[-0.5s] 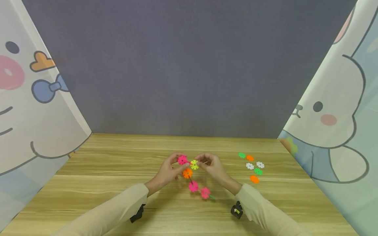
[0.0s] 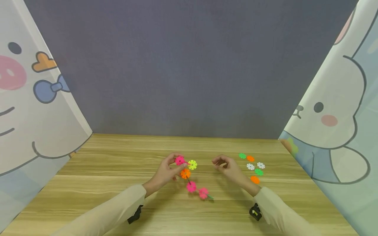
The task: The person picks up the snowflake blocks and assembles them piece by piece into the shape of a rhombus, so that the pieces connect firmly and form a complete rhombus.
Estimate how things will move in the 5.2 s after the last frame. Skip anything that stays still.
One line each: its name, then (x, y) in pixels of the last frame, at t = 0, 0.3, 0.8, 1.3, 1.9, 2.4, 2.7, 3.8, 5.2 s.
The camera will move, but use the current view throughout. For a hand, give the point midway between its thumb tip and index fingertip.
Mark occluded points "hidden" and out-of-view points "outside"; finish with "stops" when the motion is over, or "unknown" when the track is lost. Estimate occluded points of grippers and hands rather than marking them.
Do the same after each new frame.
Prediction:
orange snowflake block: (255, 180) (255, 180) (255, 180) (255, 179) (250, 175) (230, 169) (217, 169) (200, 164) (197, 167)
right hand: (214, 168) (234, 172) (255, 181) (256, 183) (251, 175) (231, 170) (218, 170) (201, 168) (199, 170)

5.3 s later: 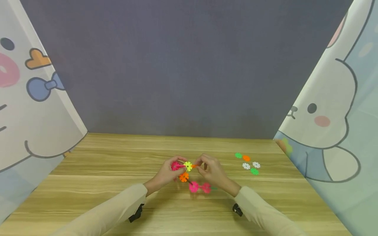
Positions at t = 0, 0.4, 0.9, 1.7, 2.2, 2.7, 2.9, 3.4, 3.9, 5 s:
white snowflake block: (246, 166) (246, 166) (246, 166) (246, 166) (246, 166) (246, 166) (245, 165) (246, 166) (236, 163) (201, 167)
right hand: (195, 170) (195, 169) (193, 169) (206, 167) (237, 166) (247, 168) (248, 171) (249, 168) (238, 164) (203, 169)

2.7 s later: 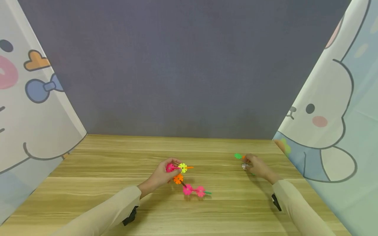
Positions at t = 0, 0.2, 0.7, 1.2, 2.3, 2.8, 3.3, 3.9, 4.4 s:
white snowflake block: (244, 166) (244, 166) (246, 166) (236, 164) (201, 168) stops
right hand: (247, 168) (247, 171) (249, 168) (238, 164) (202, 169) stops

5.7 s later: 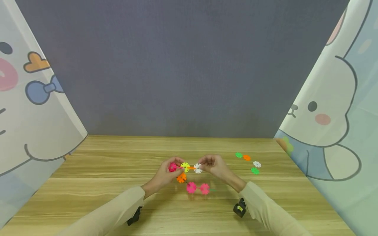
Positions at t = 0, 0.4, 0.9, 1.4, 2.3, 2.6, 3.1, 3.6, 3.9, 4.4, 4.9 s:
white snowflake block: (198, 168) (199, 167) (197, 165) (195, 163) (195, 162) (195, 163) (194, 162) (194, 161) stops
green snowflake block: (255, 170) (255, 170) (255, 170) (255, 170) (256, 170) (255, 170) (240, 163) (218, 164) (210, 165) (204, 165) (203, 164)
right hand: (198, 169) (201, 166) (225, 165) (249, 167) (258, 175) (258, 172) (243, 164) (222, 167) (212, 168) (206, 169) (205, 168)

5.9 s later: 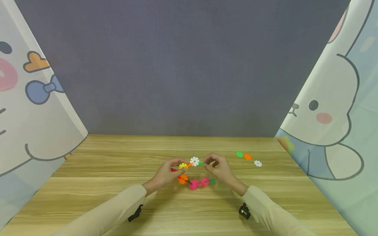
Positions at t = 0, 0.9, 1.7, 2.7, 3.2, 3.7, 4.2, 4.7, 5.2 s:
white snowflake block: (194, 161) (192, 162) (191, 164) (190, 165) stops
green snowflake block: (201, 163) (199, 164) (197, 164) (197, 167) stops
right hand: (203, 167) (200, 168) (198, 169) (215, 165) (233, 158) (239, 156) (240, 156) stops

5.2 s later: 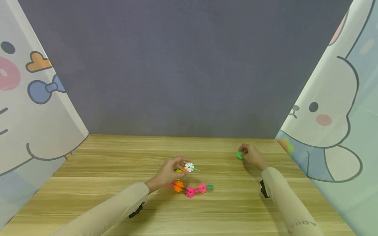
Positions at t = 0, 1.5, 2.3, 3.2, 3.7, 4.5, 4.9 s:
yellow snowflake block: (178, 171) (179, 171) (178, 171) (178, 176) (178, 179) stops
green snowflake block: (240, 155) (206, 170) (201, 170) (199, 170) stops
right hand: (242, 155) (208, 172) (202, 172) (201, 172) (202, 171) (236, 161) (247, 159)

